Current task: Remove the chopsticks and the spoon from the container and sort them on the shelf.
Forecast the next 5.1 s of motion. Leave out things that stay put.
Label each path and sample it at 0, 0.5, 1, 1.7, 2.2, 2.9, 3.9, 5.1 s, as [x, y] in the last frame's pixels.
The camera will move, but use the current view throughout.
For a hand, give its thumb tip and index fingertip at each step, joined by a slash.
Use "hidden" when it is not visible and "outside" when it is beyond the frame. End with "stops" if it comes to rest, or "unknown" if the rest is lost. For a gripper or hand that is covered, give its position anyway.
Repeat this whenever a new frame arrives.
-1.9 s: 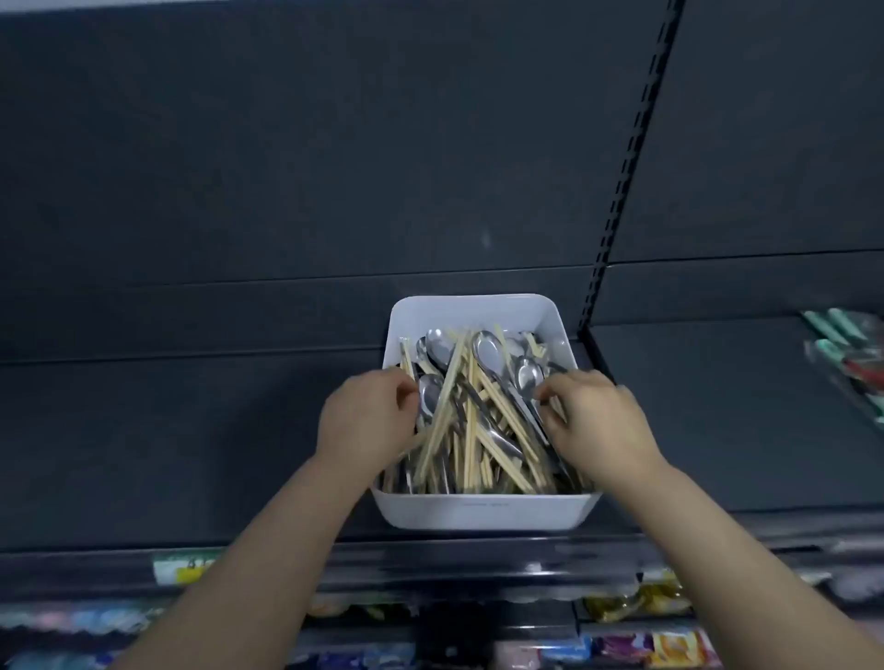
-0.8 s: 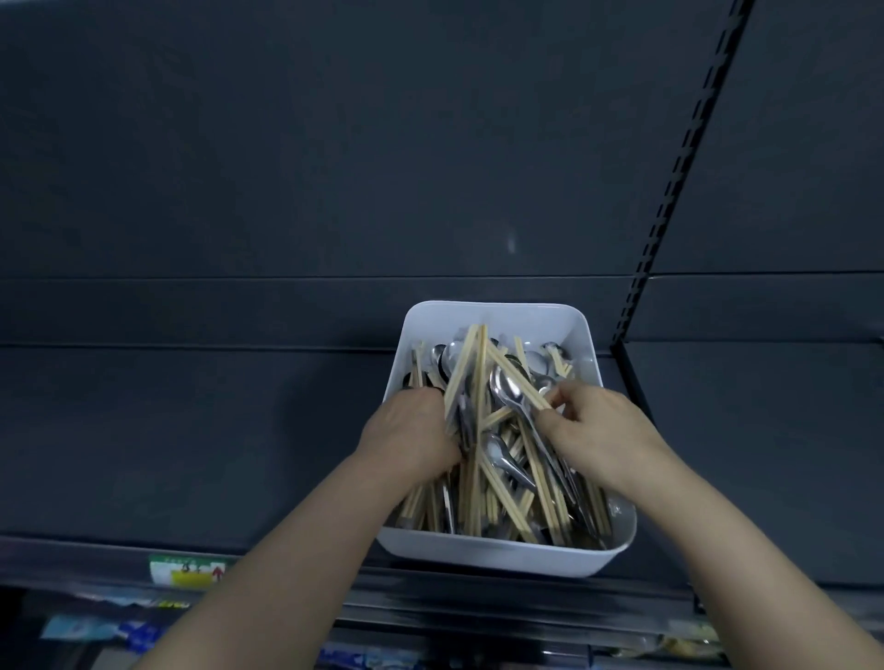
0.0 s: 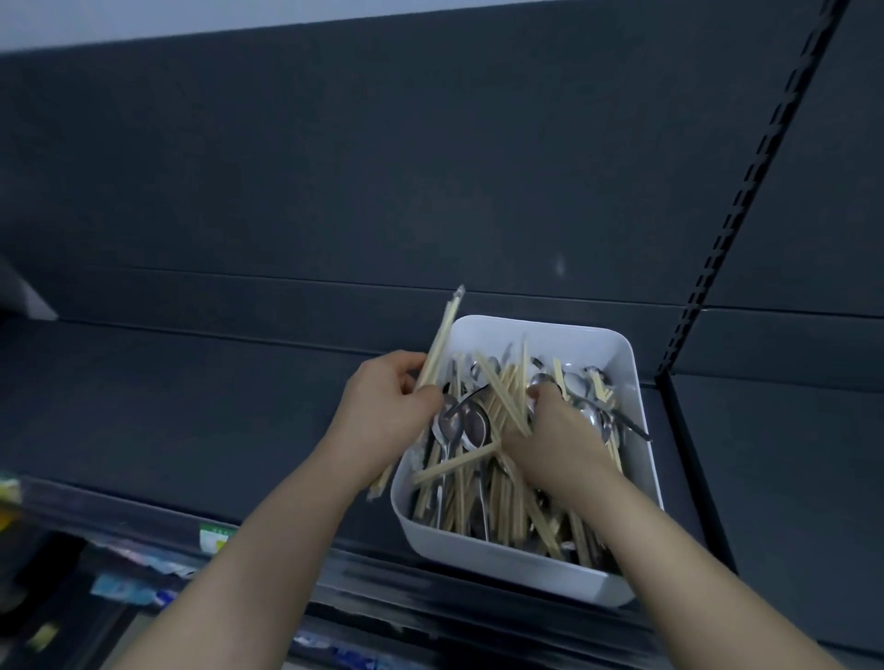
wrapped wooden chopstick bunch: [421, 387] [294, 404] [278, 423] [283, 407] stops
wrapped wooden chopstick bunch: [522, 426] [375, 393] [315, 436] [311, 414] stops
wrapped pair of wooden chopsticks: [456, 461] [456, 461] [456, 461] [456, 461] [490, 443] [345, 347] hidden hidden
wrapped pair of wooden chopsticks: hidden hidden [532, 503] [532, 503] [529, 499] [446, 372] hidden hidden
metal spoon: hidden hidden [619, 415] [619, 415] [619, 415] [619, 415] [619, 415] [606, 371]
left hand: [429, 392]/[451, 371] [293, 400]/[297, 384] [257, 411]/[267, 404] [427, 390]/[440, 385] [484, 456]/[475, 442] [349, 356]/[356, 347] [372, 380]/[382, 376] [470, 412]/[473, 407]
right hand: [512, 427]/[527, 396] [364, 386]/[360, 377] [311, 424]/[321, 427] [564, 449]/[555, 454] [513, 467]/[529, 468] [441, 376]/[443, 363] [431, 389]/[427, 373] [613, 411]/[622, 400]

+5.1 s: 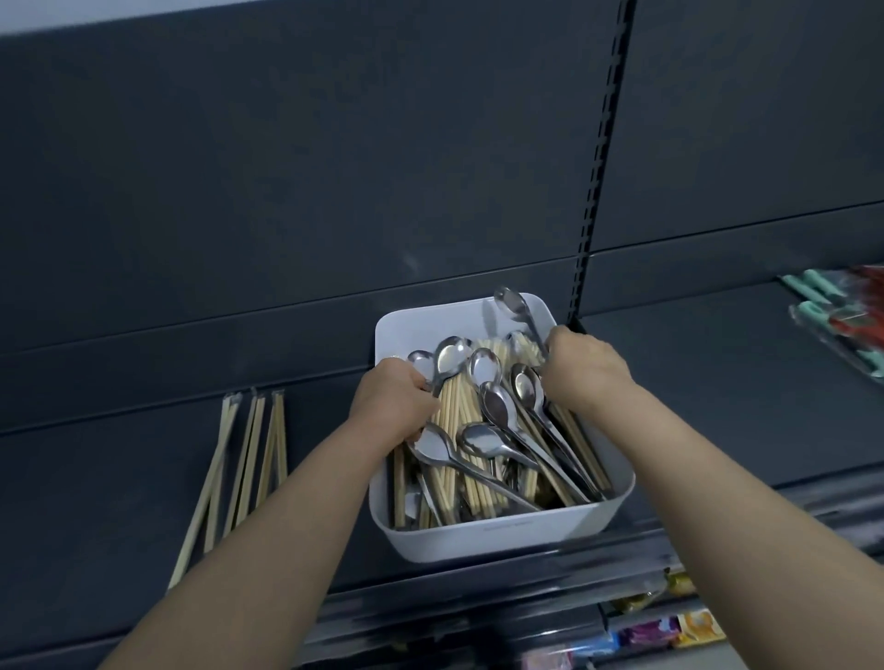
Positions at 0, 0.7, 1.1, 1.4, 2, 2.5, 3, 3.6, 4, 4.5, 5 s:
metal spoon: [439, 380] [98, 473] outside outside outside stops
metal spoon: [532, 329] [175, 412] outside outside outside stops
metal spoon bunch: [463, 466] [463, 466] [463, 466] [463, 466] [463, 466] [463, 466] [463, 466] [463, 466] [463, 466] [432, 444] [432, 402]
left hand: [421, 405]/[424, 399] [103, 497]/[82, 505] outside outside outside outside [156, 523]/[178, 519] [431, 411]/[446, 405] [453, 380]/[465, 378] [501, 466]/[472, 463] [432, 419]/[429, 422]
right hand: [549, 362]/[553, 350] [193, 437]/[193, 442] outside outside outside outside [230, 543]/[244, 523] [561, 440]/[541, 432] [550, 427]/[544, 422] [558, 411]/[543, 406] [529, 445]/[521, 432]

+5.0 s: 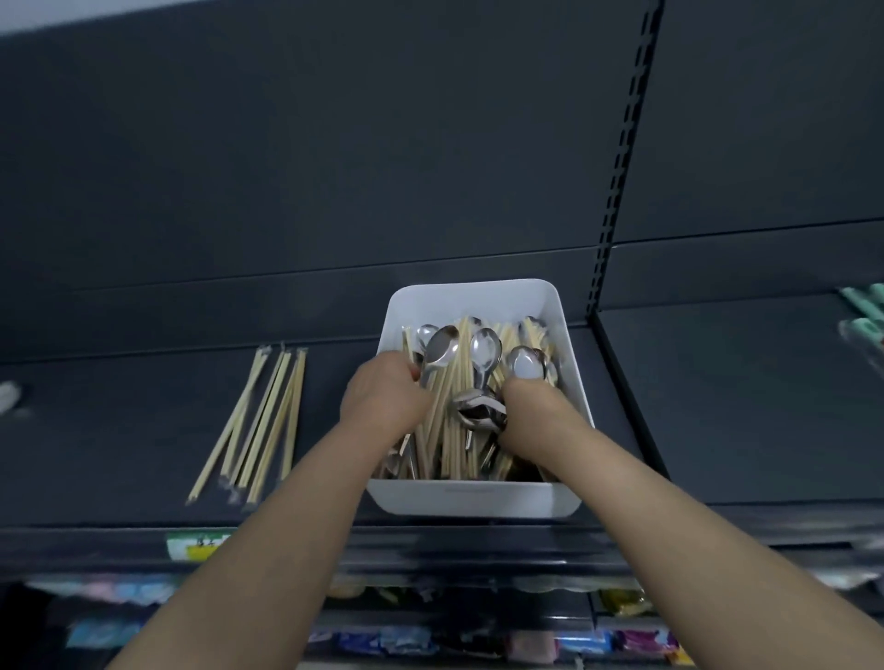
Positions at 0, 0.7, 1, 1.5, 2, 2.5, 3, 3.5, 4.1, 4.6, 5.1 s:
metal spoon bunch: [427, 373] [478, 372] [428, 332] [52, 464] outside outside outside stops
metal spoon: [528, 383] [550, 345] [500, 330] [134, 431] outside outside outside stops
wrapped wooden chopstick bunch: hidden hidden hidden hidden hidden hidden hidden hidden [454, 410] [499, 401] [517, 353]
left hand: [421, 388]/[419, 390] [483, 394]/[473, 395] [428, 346]/[433, 360] [32, 463]/[32, 510] outside outside outside [108, 430]/[135, 428] [371, 401]/[396, 396] [424, 346]/[445, 342] [461, 373]/[441, 363]
right hand: [511, 425]/[507, 412] [540, 342]/[550, 351] [511, 335]/[487, 327] [151, 447]/[133, 421] outside outside/[7, 420] [19, 429]/[31, 427] [148, 452]/[161, 445] [463, 455]/[451, 435] [517, 415]/[519, 399] [513, 358]/[518, 329]

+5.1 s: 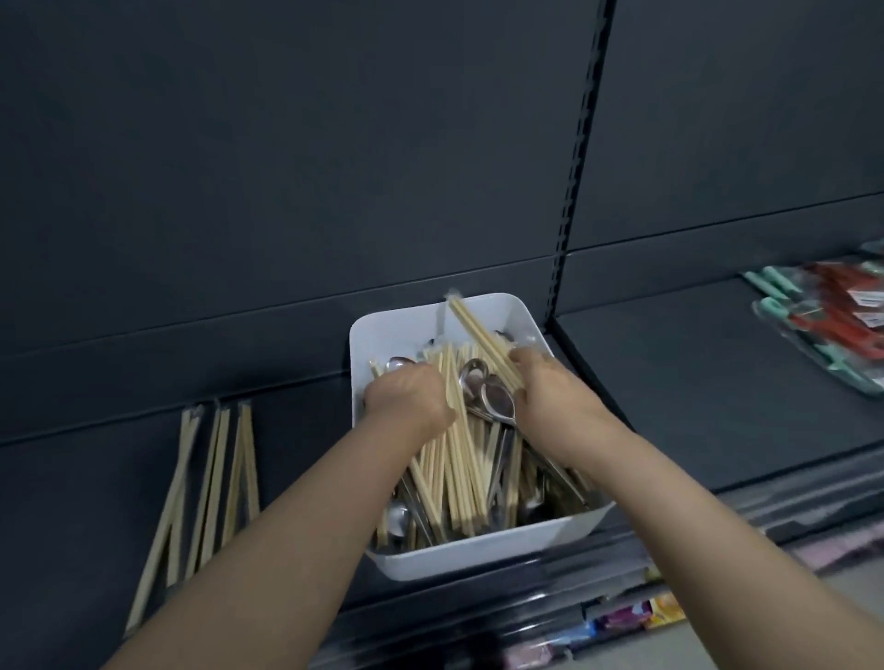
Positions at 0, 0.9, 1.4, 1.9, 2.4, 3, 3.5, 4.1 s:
wrapped wooden chopstick bunch: [431, 435] [192, 469] [161, 517] [169, 515] stops
wrapped wooden chopstick bunch: [511, 376] [280, 398] [220, 499] [227, 487] stops
metal spoon bunch: hidden [523, 428] [523, 428] [520, 427] [516, 427] [498, 415] [500, 408] [499, 398]
left hand: [448, 403]/[426, 397] [184, 453]/[186, 437] [137, 476]/[140, 471] [328, 388]/[353, 383] [399, 428]/[412, 436] [411, 432]/[424, 439] [411, 443]/[417, 441] [424, 425]/[421, 406]
right hand: [513, 383]/[507, 349] [285, 408]/[273, 368] [204, 512]/[216, 489] [414, 422]/[397, 409] [544, 433]/[528, 409] [510, 418]/[504, 408] [510, 412]/[503, 398] [513, 406]/[504, 395]

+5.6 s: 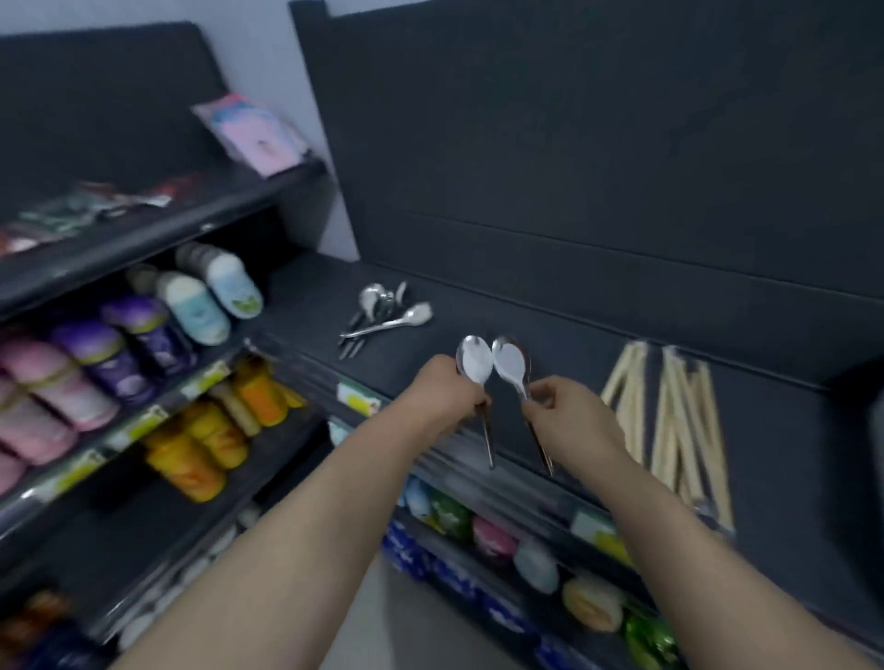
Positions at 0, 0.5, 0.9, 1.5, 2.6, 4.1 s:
metal spoon: [481, 394] [376, 346] [382, 322] [384, 329] stops
metal spoon bunch: [525, 397] [431, 340] [408, 322] [395, 332] stops
wrapped wooden chopstick bunch: hidden hidden hidden hidden outside [694, 426]
wrapped wooden chopstick bunch: hidden hidden hidden hidden outside [726, 440]
left hand: [479, 397]/[479, 402] [374, 343]/[374, 348] [380, 312]/[378, 307] [455, 337]/[470, 336] outside [692, 399]/[675, 393]
right hand: [527, 394]/[522, 388] [429, 338]/[431, 335] [403, 316]/[419, 310] [480, 373]/[481, 374] outside [750, 429]/[748, 443]

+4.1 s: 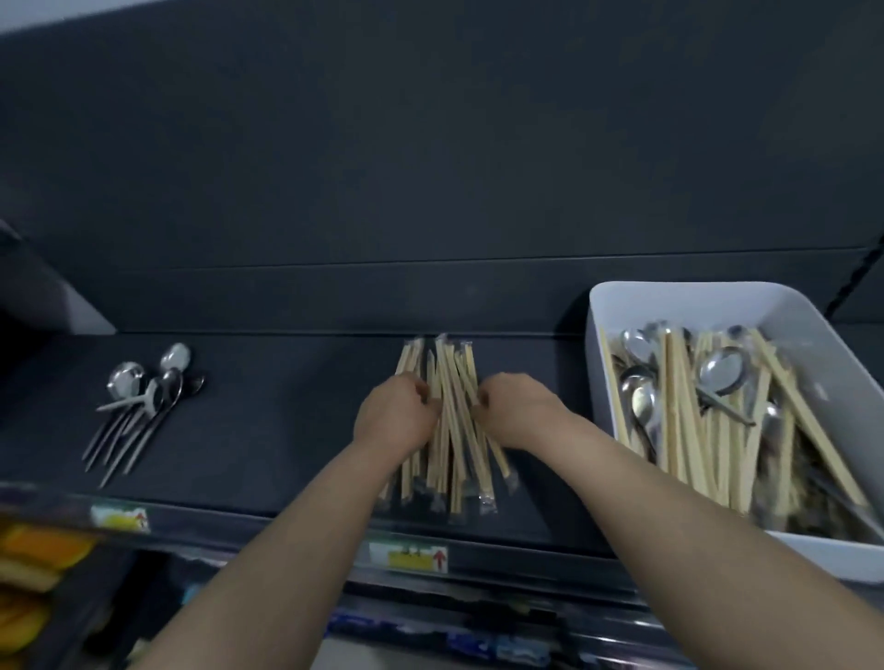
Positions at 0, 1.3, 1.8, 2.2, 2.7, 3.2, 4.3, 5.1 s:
wrapped wooden chopstick bunch: [437, 421] [477, 427] [477, 427] [477, 427] hidden hidden hidden hidden
wrapped wooden chopstick bunch: [467, 421] [514, 425] [514, 425] [514, 425] hidden hidden hidden hidden
wrapped wooden chopstick bunch: [684, 414] [712, 426] [698, 378] [703, 419] [543, 355] [431, 423] [457, 420] [457, 420]
wrapped wooden chopstick bunch: hidden [729, 432] [692, 425] [789, 413] [595, 362] [466, 424] [486, 414] [486, 414]
wrapped wooden chopstick bunch: hidden hidden hidden hidden hidden [677, 419] [707, 402] [726, 388]
wrapped pair of wooden chopsticks: [808, 414] [808, 414] [808, 414] [808, 414] [808, 414] [808, 414] [808, 414] [827, 387]
left hand: [435, 394]/[428, 389] [716, 437]/[692, 427] [664, 397]/[675, 403] [672, 420]/[682, 418] [537, 356]/[539, 364] [428, 395]/[419, 388] [689, 409]/[695, 416] [710, 385]/[700, 396]
right hand: [482, 404]/[487, 415] [777, 417]/[737, 401] [702, 432]/[713, 404] [801, 432]/[781, 402] [602, 370]/[591, 327] [487, 398]/[489, 396] [819, 438]/[770, 423] [855, 409]/[842, 380]

